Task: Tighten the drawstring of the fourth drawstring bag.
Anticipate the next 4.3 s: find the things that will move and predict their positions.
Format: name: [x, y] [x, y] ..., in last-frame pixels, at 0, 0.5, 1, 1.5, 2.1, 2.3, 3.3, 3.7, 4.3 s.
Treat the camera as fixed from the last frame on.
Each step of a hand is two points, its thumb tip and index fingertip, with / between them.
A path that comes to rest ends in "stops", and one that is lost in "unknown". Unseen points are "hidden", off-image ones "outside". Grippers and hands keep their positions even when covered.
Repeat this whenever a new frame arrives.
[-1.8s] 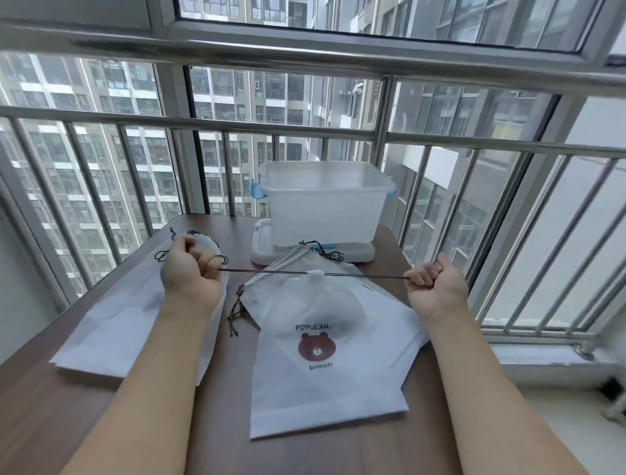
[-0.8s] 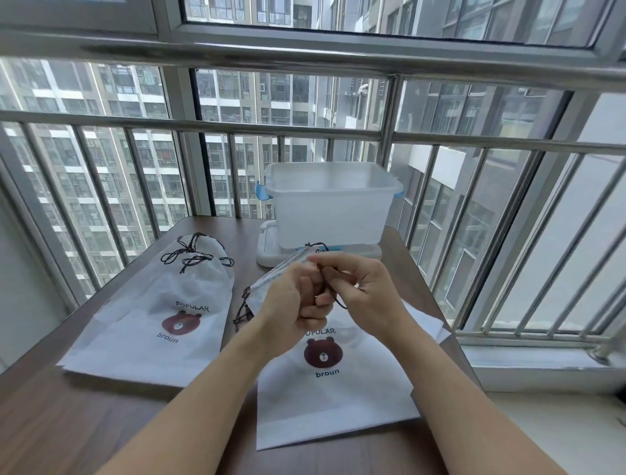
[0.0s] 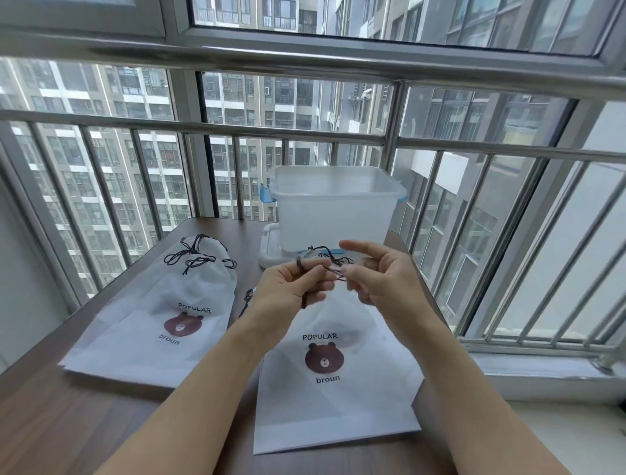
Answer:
white drawstring bag with bear print: [327, 362] [326, 363] [327, 363] [322, 367] [318, 374] [316, 374] [334, 395] stops
left hand: [321, 271]/[331, 266] [317, 267]/[327, 259] [323, 258]/[349, 259] [211, 229]/[238, 268] [318, 286]/[302, 302] [334, 274]/[318, 303] [328, 278]/[341, 290] [330, 282]/[345, 289] [330, 285]/[344, 287]
right hand: [340, 268]/[340, 246] [328, 281]/[347, 293] [345, 249]/[341, 268] [411, 266]/[412, 274] [336, 282]/[354, 302] [338, 280]/[352, 302] [334, 285]/[328, 275] [343, 272]/[340, 284] [348, 274]/[346, 276]

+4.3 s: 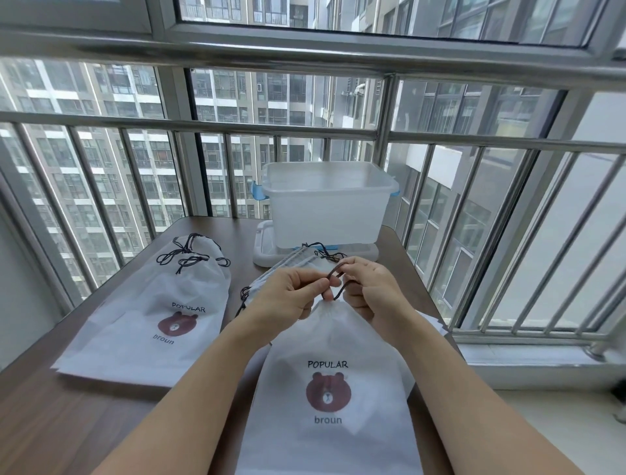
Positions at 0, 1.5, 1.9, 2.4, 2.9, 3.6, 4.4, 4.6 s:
white drawstring bag with bear print: [329, 392] [342, 388] [345, 371] [345, 365] [344, 356] [342, 355] [337, 362] [342, 361]
left hand: [324, 281]/[338, 282] [326, 282]/[336, 292] [305, 261]/[328, 273] [319, 271]/[333, 274] [319, 270]/[328, 268] [323, 278]/[326, 274] [320, 274]/[321, 269] [320, 274]/[322, 268]
right hand: [342, 269]/[340, 272] [328, 274]/[321, 271] [329, 276]/[325, 277] [326, 278]/[326, 286] [334, 281]/[329, 280] [338, 270]/[333, 270] [329, 296]/[336, 296] [335, 293]/[332, 287]

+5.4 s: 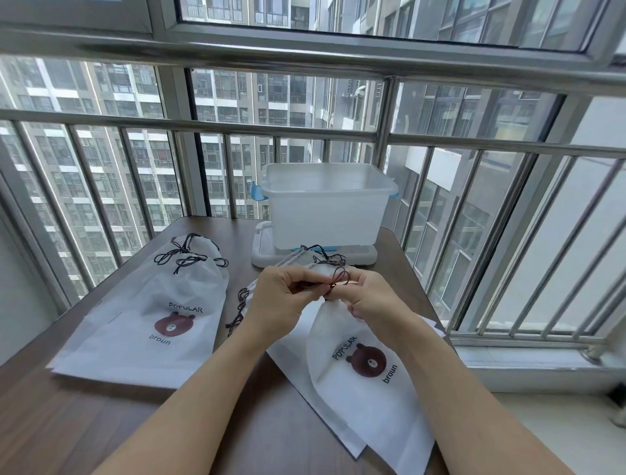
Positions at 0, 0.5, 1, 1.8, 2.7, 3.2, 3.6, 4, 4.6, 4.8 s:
white drawstring bag with bear print: [370, 366] [348, 375] [347, 373] [345, 373] [349, 373] [349, 372] [343, 371] [343, 372] [349, 374] [344, 382]
left hand: [324, 292]/[331, 278] [323, 284]/[328, 271] [323, 285]/[328, 278] [326, 279]/[329, 278] [320, 279]/[324, 275] [319, 276]/[326, 271] [318, 273]/[324, 270] [323, 277]/[328, 274] stops
right hand: [325, 295]/[326, 288] [330, 287]/[320, 289] [341, 295]/[337, 282] [330, 281]/[321, 284] [321, 289]/[321, 285] [332, 272]/[325, 274] [338, 266]/[330, 279] [329, 276]/[324, 281] [325, 287]/[324, 277] [325, 288]/[322, 286]

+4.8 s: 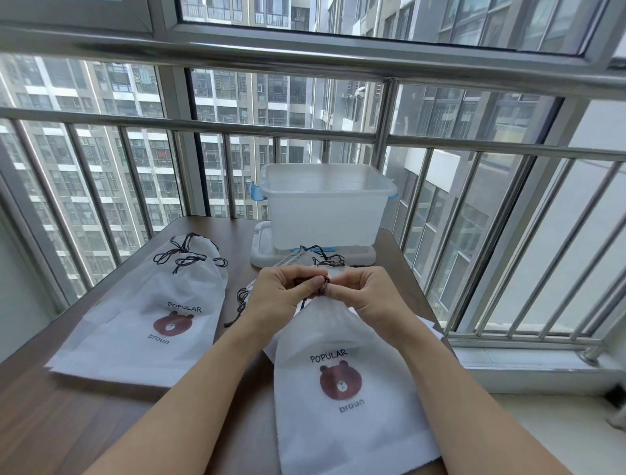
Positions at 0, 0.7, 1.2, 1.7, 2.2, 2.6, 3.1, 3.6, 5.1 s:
white drawstring bag with bear print: [342, 382] [321, 385] [317, 388] [337, 376] [318, 380] [319, 379] [344, 368] [324, 370] [315, 372]
left hand: [321, 281]/[326, 273] [323, 283]/[329, 277] [328, 285]/[333, 277] [328, 281]/[331, 273] [330, 282]/[332, 271] [332, 285]/[334, 276] [324, 277]/[317, 270] [319, 274]/[324, 267] [333, 283]/[330, 297]
right hand: [323, 288]/[321, 287] [324, 289]/[319, 290] [337, 281]/[321, 288] [340, 261]/[325, 266] [342, 258]/[325, 273] [331, 282]/[330, 281] [322, 287]/[315, 285] [325, 273]/[326, 285] [325, 278]/[326, 292]

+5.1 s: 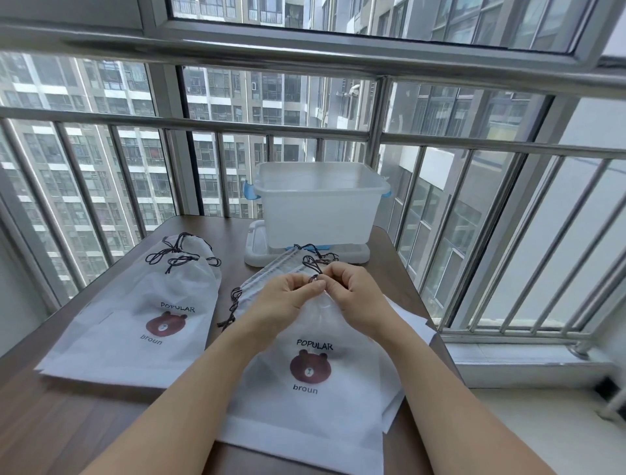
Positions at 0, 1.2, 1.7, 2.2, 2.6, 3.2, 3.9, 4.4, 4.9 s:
white drawstring bag with bear print: [309, 370] [294, 358] [285, 369] [298, 372] [311, 374] [321, 380] [302, 378] [298, 368] [291, 350]
left hand: [327, 281]/[324, 295] [275, 259]/[286, 249] [314, 282]/[323, 266] [308, 271]/[313, 286] [309, 276]/[315, 291] [306, 283]/[316, 287] [310, 269]/[313, 269] [291, 262]/[292, 271] [330, 278]/[307, 255]
right hand: [318, 277]/[319, 290] [329, 269]/[329, 283] [320, 279]/[319, 292] [319, 276]/[319, 282] [321, 278]/[323, 283] [318, 281]/[308, 274] [320, 268]/[308, 277] [344, 259]/[334, 268] [320, 273]/[317, 269]

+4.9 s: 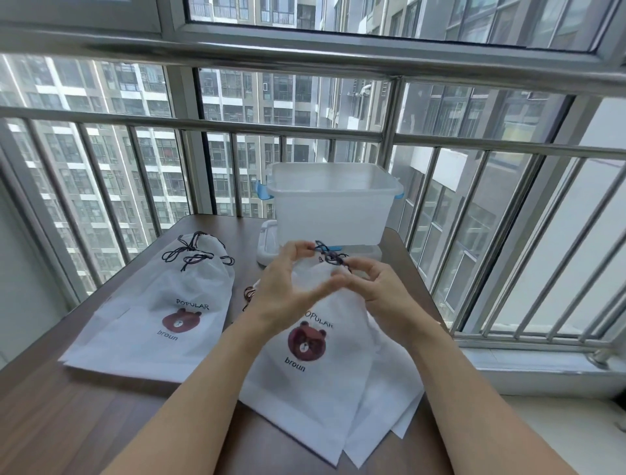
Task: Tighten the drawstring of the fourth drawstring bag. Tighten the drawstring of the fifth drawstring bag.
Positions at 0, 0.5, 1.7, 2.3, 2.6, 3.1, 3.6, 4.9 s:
white drawstring bag with bear print: [305, 350] [168, 322] [159, 316] [179, 305] stops
white drawstring bag with bear print: [383, 372] [383, 372] [341, 345] [315, 349] [307, 362] [327, 346] [327, 344] [320, 346]
left hand: [342, 279]/[319, 255] [212, 260]/[201, 249] [203, 279]/[190, 269] [321, 251]/[302, 248] [302, 252]/[292, 278] [238, 232]/[244, 249] [175, 218]/[181, 239] [315, 262]/[334, 268]
right hand: [333, 273]/[330, 270] [297, 308]/[307, 267] [326, 277]/[331, 285] [351, 256]/[352, 271] [361, 250]/[388, 288] [403, 246]/[410, 268] [473, 242]/[471, 264] [325, 273]/[321, 272]

